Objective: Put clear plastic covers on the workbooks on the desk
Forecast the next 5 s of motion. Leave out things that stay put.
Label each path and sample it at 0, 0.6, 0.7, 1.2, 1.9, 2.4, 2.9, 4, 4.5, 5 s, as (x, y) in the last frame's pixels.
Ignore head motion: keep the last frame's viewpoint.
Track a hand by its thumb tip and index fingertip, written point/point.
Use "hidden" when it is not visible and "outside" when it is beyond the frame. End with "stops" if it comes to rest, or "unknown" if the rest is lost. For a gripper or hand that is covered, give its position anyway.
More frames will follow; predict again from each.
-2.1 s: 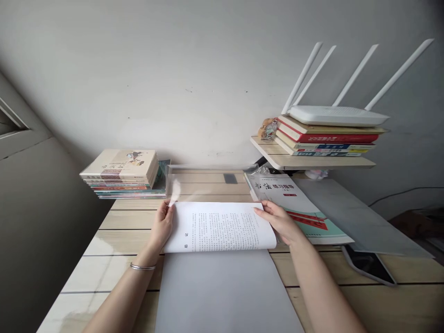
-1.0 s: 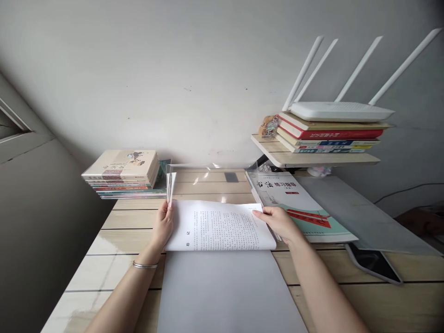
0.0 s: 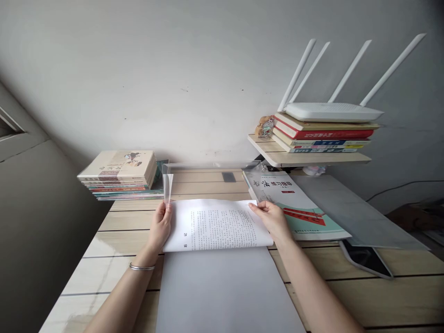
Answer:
clear plastic book cover: (210, 184) (210, 185) (210, 185) (210, 185) (210, 185) (212, 186) (210, 187) (211, 186) (210, 186) (213, 195)
left hand: (174, 205)/(174, 207) (178, 207)/(174, 207) (178, 207)/(174, 207) (178, 208)/(175, 206) (177, 207)/(174, 203) (174, 204)/(172, 210) (177, 207)/(175, 209) (174, 204)/(174, 211) (173, 203)/(172, 215) (176, 209)/(167, 222)
right hand: (248, 204)/(256, 211) (252, 206)/(255, 207) (253, 205)/(257, 207) (254, 203)/(253, 202) (256, 200)/(255, 203) (257, 199)/(255, 206) (254, 201)/(256, 207) (250, 205)/(248, 208) (248, 205)/(247, 208) (245, 205)/(252, 213)

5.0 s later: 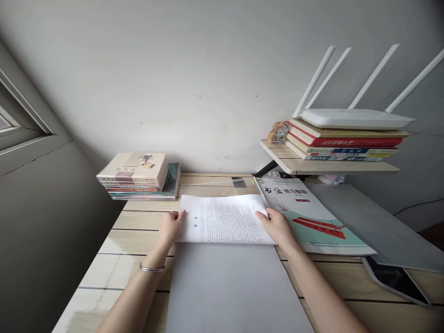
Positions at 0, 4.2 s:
clear plastic book cover: (223, 199) (223, 208)
left hand: (186, 212)/(177, 223) (183, 211)/(177, 208)
right hand: (257, 212)/(264, 220) (259, 212)/(263, 211)

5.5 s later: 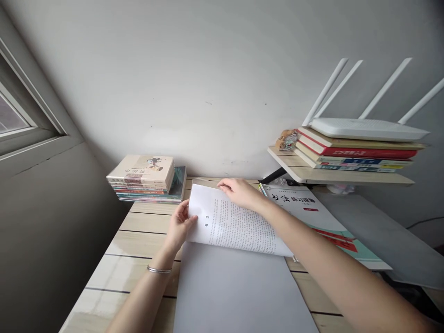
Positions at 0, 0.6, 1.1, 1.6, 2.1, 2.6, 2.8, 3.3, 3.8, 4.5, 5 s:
white and mint workbook: (237, 252) (236, 254) (234, 254) (236, 255) (238, 259) (238, 249) (241, 250) (237, 249) (235, 249) (242, 259) (240, 291)
clear plastic book cover: (234, 213) (236, 213) (234, 213) (236, 213) (237, 217) (232, 218) (231, 219) (229, 216) (229, 217) (242, 219) (244, 298)
left hand: (198, 215)/(194, 201) (196, 215)/(194, 202) (193, 248)/(195, 237) (198, 233)/(199, 216) (197, 212)/(195, 207) (237, 253)/(244, 236) (238, 257)/(240, 232) (237, 259)/(235, 230) (197, 218)/(193, 209) (194, 237)/(192, 230) (192, 261)/(202, 259)
right hand: (223, 186)/(217, 190) (216, 186)/(218, 193) (219, 182)/(219, 188) (217, 191)/(216, 195) (298, 209)/(299, 199) (257, 201)/(260, 207) (259, 216)/(257, 205) (246, 257)/(246, 231) (259, 217)/(260, 208) (295, 223)/(289, 213) (342, 265)/(288, 263)

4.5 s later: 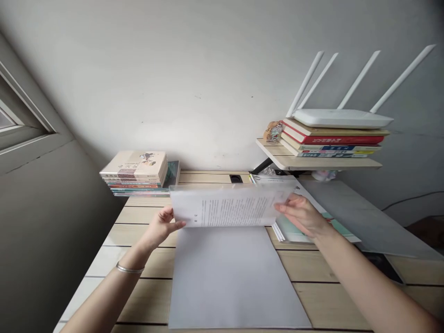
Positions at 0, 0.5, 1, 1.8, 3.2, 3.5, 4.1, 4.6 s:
white and mint workbook: (229, 240) (227, 268) (227, 270) (220, 208) (216, 208) (215, 209) (216, 207) (221, 211)
clear plastic book cover: (229, 205) (231, 273) (227, 270) (220, 208) (216, 211) (215, 212) (216, 209) (215, 198)
left hand: (186, 224)/(184, 218) (185, 247)/(194, 244) (186, 259)/(198, 250) (179, 207)/(189, 201) (193, 229)/(201, 224) (187, 226)/(196, 225) (181, 223)/(182, 208) (190, 224)/(181, 214)
right hand: (275, 206)/(271, 198) (310, 237)/(269, 241) (235, 233)/(243, 231) (228, 189)/(225, 186) (242, 221)/(233, 223) (236, 229)/(229, 224) (239, 215)/(232, 217) (239, 194)/(236, 199)

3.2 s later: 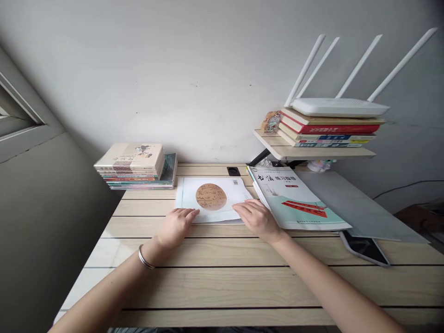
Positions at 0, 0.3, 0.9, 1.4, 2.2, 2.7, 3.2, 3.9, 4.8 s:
white and mint workbook: (214, 199) (213, 199) (213, 198) (218, 201) (207, 212) (214, 216) (218, 214) (215, 217) (215, 219)
clear plastic book cover: (214, 202) (213, 202) (213, 200) (212, 189) (237, 202) (241, 216) (250, 219) (256, 224) (252, 225)
left hand: (191, 219)/(198, 214) (185, 217)/(193, 216) (178, 214)/(179, 199) (188, 215)/(178, 206) unknown
right hand: (239, 211)/(230, 213) (233, 218)/(226, 213) (236, 205)/(229, 206) (236, 184)/(233, 189) (253, 189)/(262, 195) (249, 206)/(255, 212) (273, 211)/(264, 216) (281, 211)/(277, 211) (279, 218)/(274, 217)

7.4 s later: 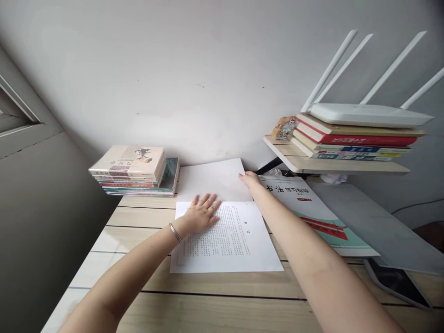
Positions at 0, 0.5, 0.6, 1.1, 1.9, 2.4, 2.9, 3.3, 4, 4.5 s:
clear plastic book cover: (223, 233) (220, 228) (220, 233) (219, 238) (220, 245) (219, 243) (219, 242) (219, 243) (219, 243) (222, 240)
left hand: (219, 218)/(221, 201) (218, 214)/(219, 199) (215, 216)/(217, 202) (181, 285)/(190, 273) (174, 267)/(170, 274) (174, 262)/(167, 273) (174, 261)/(167, 273) (172, 268)/(174, 269) (169, 270)/(172, 276) (168, 291)/(175, 295)
right hand: (237, 173)/(238, 173) (237, 187)/(234, 183) (237, 201)/(232, 200) (260, 282)/(257, 277) (261, 267)/(263, 276) (259, 265)/(263, 274) (257, 263)/(264, 274) (266, 273)/(265, 274) (269, 278)/(265, 277) (257, 288)/(257, 296)

